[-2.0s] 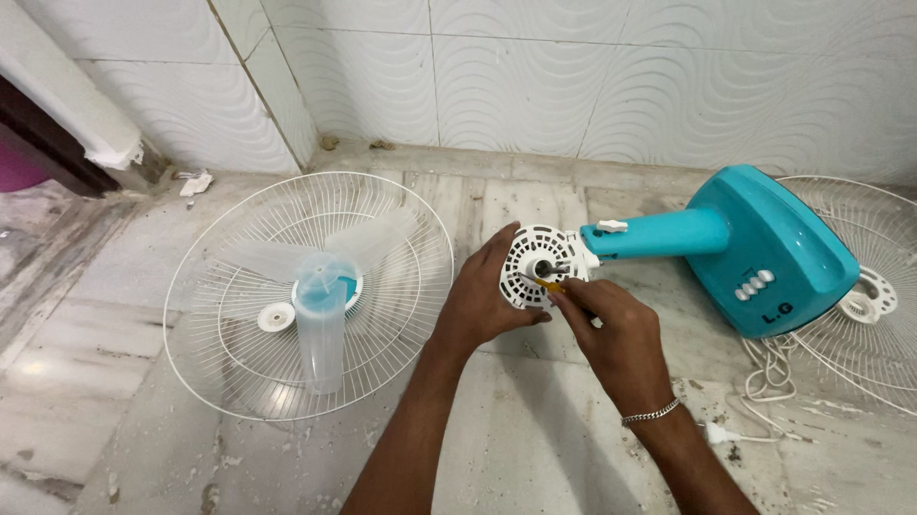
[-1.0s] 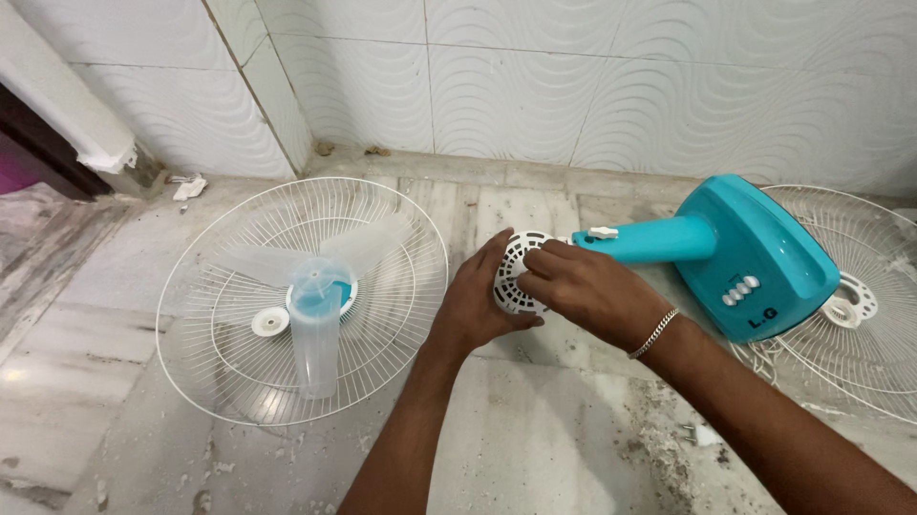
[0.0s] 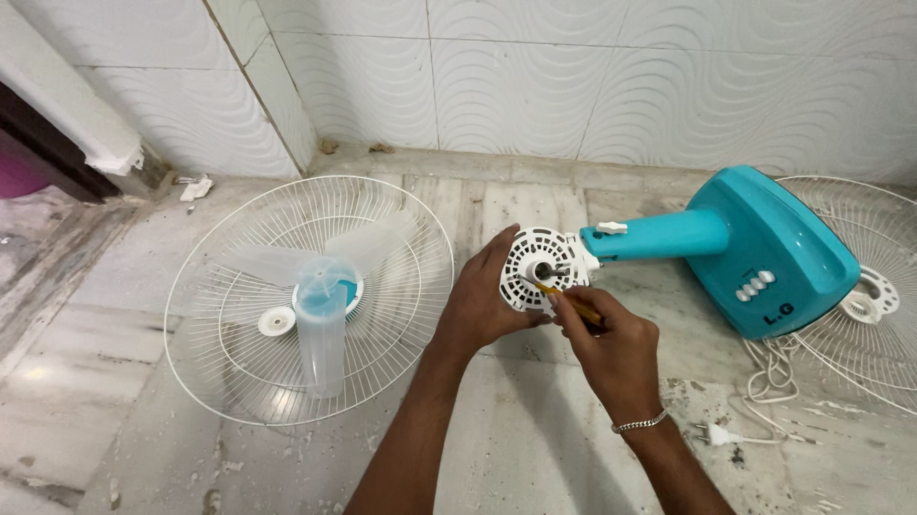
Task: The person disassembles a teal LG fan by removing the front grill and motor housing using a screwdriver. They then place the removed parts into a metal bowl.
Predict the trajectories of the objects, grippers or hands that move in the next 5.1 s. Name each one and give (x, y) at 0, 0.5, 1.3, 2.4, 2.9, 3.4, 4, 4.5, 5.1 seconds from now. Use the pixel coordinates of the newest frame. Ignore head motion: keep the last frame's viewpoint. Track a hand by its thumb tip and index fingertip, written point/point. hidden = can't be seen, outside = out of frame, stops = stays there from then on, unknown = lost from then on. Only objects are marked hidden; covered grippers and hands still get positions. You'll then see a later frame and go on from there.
yellow-handled screwdriver: (563, 298) (560, 296) hidden (560, 294) (561, 296) (542, 279) (557, 287) (571, 295) (561, 297)
right hand: (557, 304)/(565, 292) (550, 297)/(564, 291) (550, 288)/(540, 281) (560, 308)/(567, 288) (560, 313)/(567, 292) (563, 293)/(546, 273) (561, 282)/(538, 272) (566, 301)/(573, 286) (557, 305)/(564, 289)

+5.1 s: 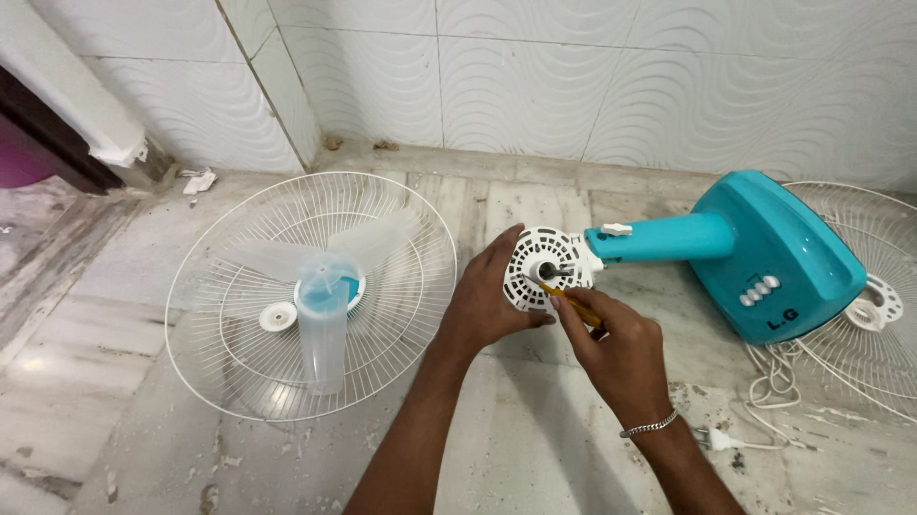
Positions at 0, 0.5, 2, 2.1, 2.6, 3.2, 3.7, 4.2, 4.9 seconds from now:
yellow-handled screwdriver: (565, 299) (564, 301) (563, 300) (560, 301) (563, 301) (536, 281) (546, 275) (569, 301) (546, 291)
right hand: (560, 306)/(568, 291) (555, 308)/(566, 293) (557, 310)/(566, 291) (553, 309)/(564, 292) (556, 309)/(566, 293) (570, 296)/(542, 282) (590, 299)/(555, 279) (563, 311)/(571, 289) (552, 309)/(553, 292)

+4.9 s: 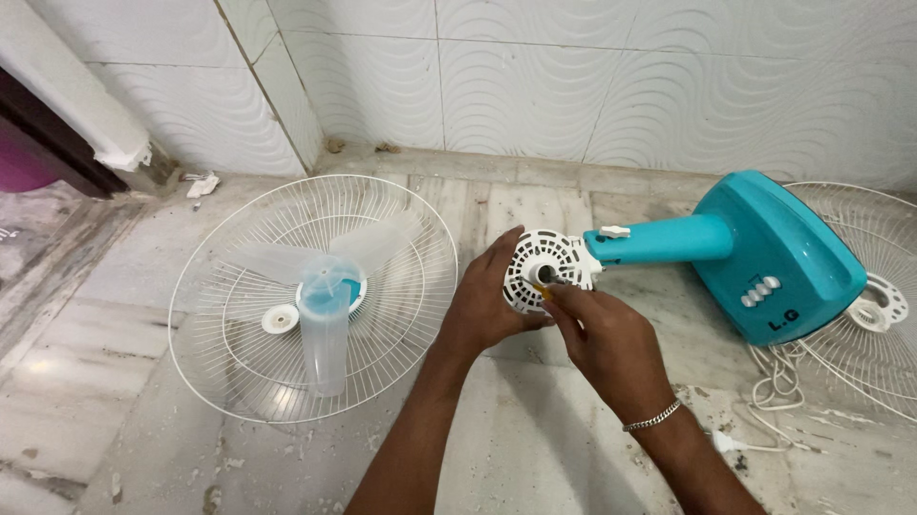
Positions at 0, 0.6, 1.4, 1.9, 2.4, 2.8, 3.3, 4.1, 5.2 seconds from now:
yellow-handled screwdriver: (546, 293) (542, 284) (564, 305) (561, 302) (553, 290) (545, 278) (573, 290) (553, 292) (569, 298)
right hand: (551, 312)/(553, 294) (588, 315)/(546, 288) (557, 314)/(567, 297) (555, 308)/(564, 298) (569, 307)/(540, 283) (571, 297)/(553, 275) (568, 299)/(577, 283) (558, 308)/(562, 292) (561, 310)/(573, 290)

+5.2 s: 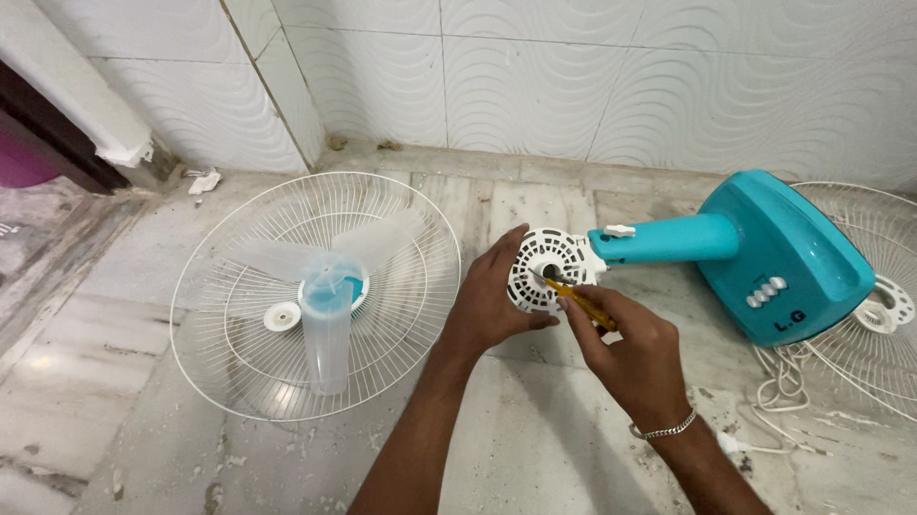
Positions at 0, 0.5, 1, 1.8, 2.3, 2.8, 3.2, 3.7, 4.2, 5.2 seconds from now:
yellow-handled screwdriver: (575, 298) (567, 304) (553, 290) (626, 338) (654, 366) (659, 324) (582, 294) (560, 298) (542, 280) (563, 290)
right hand: (566, 310)/(578, 289) (564, 310)/(573, 297) (562, 308)/(565, 294) (638, 361)/(635, 337) (651, 381)/(660, 361) (654, 341)/(664, 315) (579, 310)/(591, 286) (558, 312)/(564, 286) (563, 293)/(545, 276) (557, 303)/(565, 279)

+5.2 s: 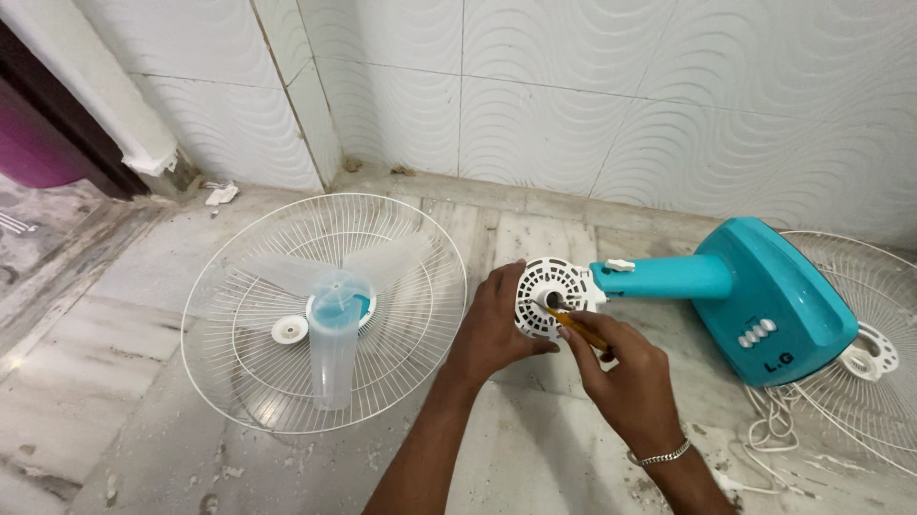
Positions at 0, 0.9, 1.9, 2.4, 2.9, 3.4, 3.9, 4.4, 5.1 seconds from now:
yellow-handled screwdriver: (572, 323) (556, 311) (553, 304) (599, 301) (580, 324) (570, 314) (570, 312) (570, 311) (691, 414)
right hand: (566, 336)/(574, 313) (558, 327)/(555, 311) (571, 327)/(546, 308) (591, 321)/(597, 290) (569, 337)/(575, 317) (570, 335)/(564, 314) (552, 305)/(540, 298) (573, 324)/(554, 317) (674, 437)/(670, 405)

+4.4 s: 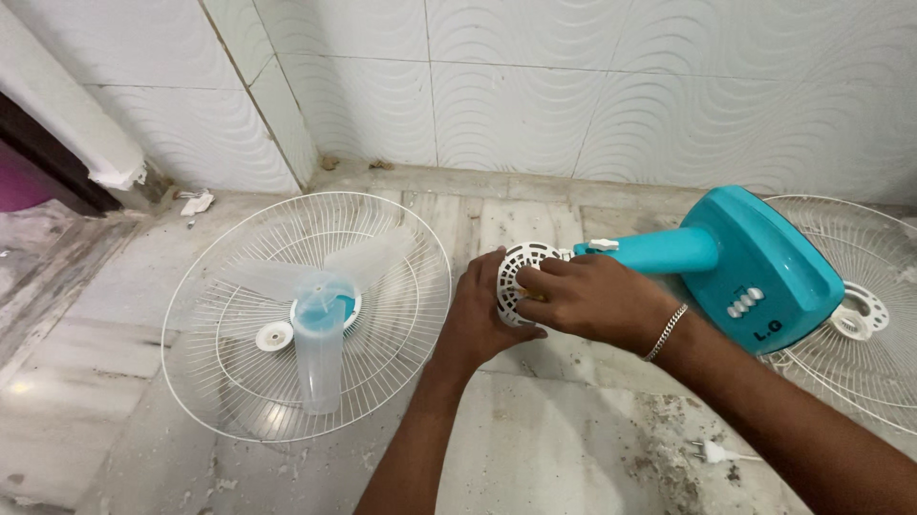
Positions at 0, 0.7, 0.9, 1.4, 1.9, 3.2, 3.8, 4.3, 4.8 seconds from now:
yellow-handled screwdriver: (532, 295) (661, 391) (683, 370) (685, 366) (659, 399) (659, 399) (659, 399) (659, 399) hidden
right hand: (551, 307)/(532, 301) (659, 413)/(654, 382) (666, 391)/(671, 364) (661, 379)/(678, 371) (667, 410)/(683, 399) (561, 321)/(571, 301) (515, 298)/(521, 290) (513, 298)/(520, 289) (512, 296)/(516, 275)

